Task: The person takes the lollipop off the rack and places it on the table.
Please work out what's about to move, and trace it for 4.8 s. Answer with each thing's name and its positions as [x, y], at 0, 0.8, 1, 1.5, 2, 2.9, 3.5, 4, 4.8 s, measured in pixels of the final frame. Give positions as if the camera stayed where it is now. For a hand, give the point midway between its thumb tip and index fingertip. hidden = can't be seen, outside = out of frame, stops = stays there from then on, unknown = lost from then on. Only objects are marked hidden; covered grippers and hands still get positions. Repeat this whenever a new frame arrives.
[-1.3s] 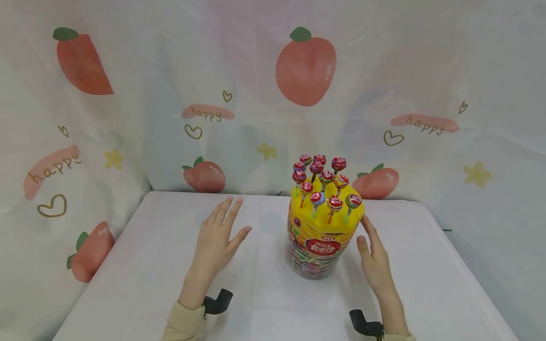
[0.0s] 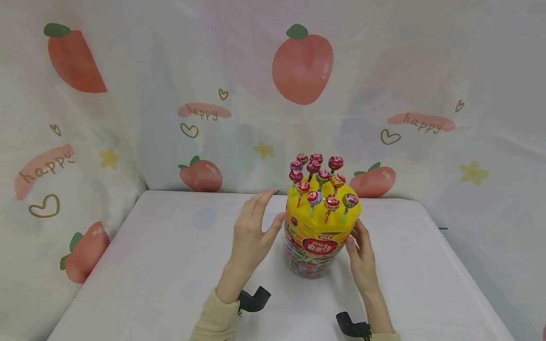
orange-wrapped lollipop: [304, 188] [304, 188] [303, 187] [303, 187] [303, 186] [282, 184] [268, 196] [263, 205] [265, 215]
left hand: [289, 202] [306, 195] [307, 195] [308, 194] [309, 192] [290, 191] [276, 202] [272, 212] [274, 221]

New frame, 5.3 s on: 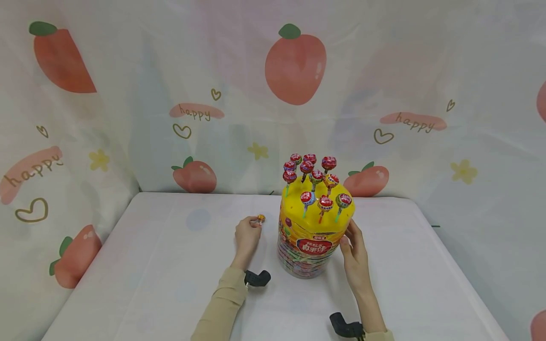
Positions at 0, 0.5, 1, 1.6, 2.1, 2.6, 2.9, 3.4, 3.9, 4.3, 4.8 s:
left hand: [268, 222] [268, 224] [267, 224] [266, 225] [271, 218] [279, 209] [284, 204] [295, 201] [310, 203] [315, 204] [315, 203]

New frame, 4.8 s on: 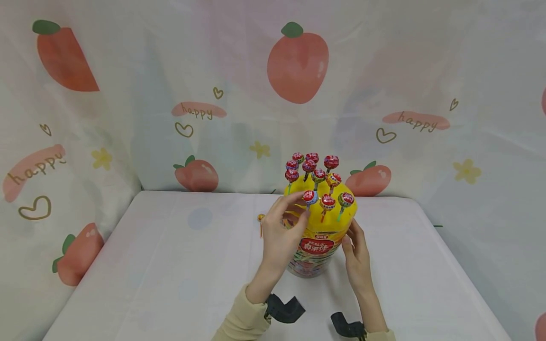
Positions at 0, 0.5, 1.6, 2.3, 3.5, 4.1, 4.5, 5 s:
blue-wrapped lollipop: [310, 197] [308, 194] [278, 201] [260, 200] [251, 215] [252, 218] stops
left hand: [318, 203] [317, 200] [289, 208] [270, 207] [260, 220] stops

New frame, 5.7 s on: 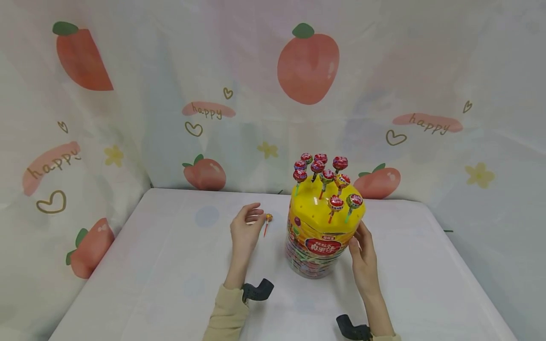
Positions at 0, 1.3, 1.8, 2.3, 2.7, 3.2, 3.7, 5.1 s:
orange-wrapped lollipop: [336, 204] [336, 204] [336, 204] [335, 203] [334, 203] [334, 200] [330, 197] [264, 201]
left hand: [273, 209] [319, 208] [336, 209] [341, 209] [341, 209] [341, 206] [338, 203] [275, 207]

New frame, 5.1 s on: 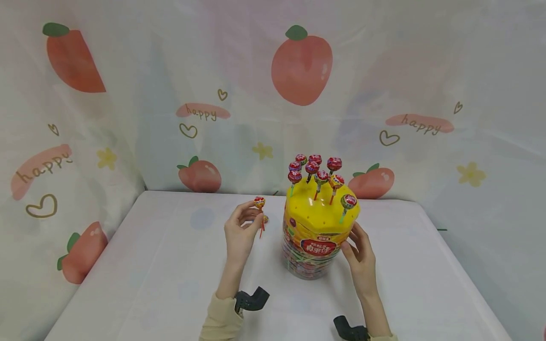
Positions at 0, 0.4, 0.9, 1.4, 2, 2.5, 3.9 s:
orange-wrapped lollipop: [259, 202] [250, 206] [246, 210] [248, 217] [247, 219] [247, 220] hidden
left hand: [270, 208] [261, 211] [256, 216] [257, 221] [256, 223] [255, 223] [273, 212]

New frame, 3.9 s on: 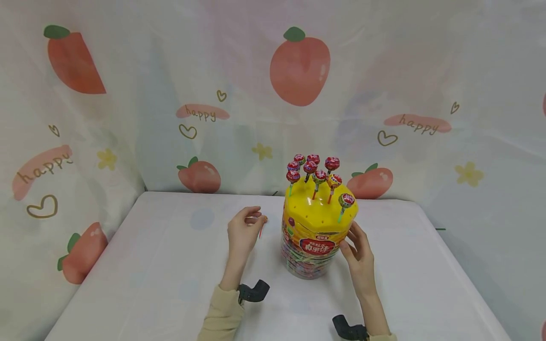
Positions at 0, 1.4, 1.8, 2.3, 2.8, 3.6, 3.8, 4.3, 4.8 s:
green-wrapped lollipop: [346, 200] [346, 200] [346, 200] [349, 201] [349, 202] [320, 199] [303, 200] [275, 203] [253, 203]
left hand: [272, 212] [319, 205] [342, 209] [354, 206] [354, 204] [328, 202] [312, 204] [283, 206] [262, 206]

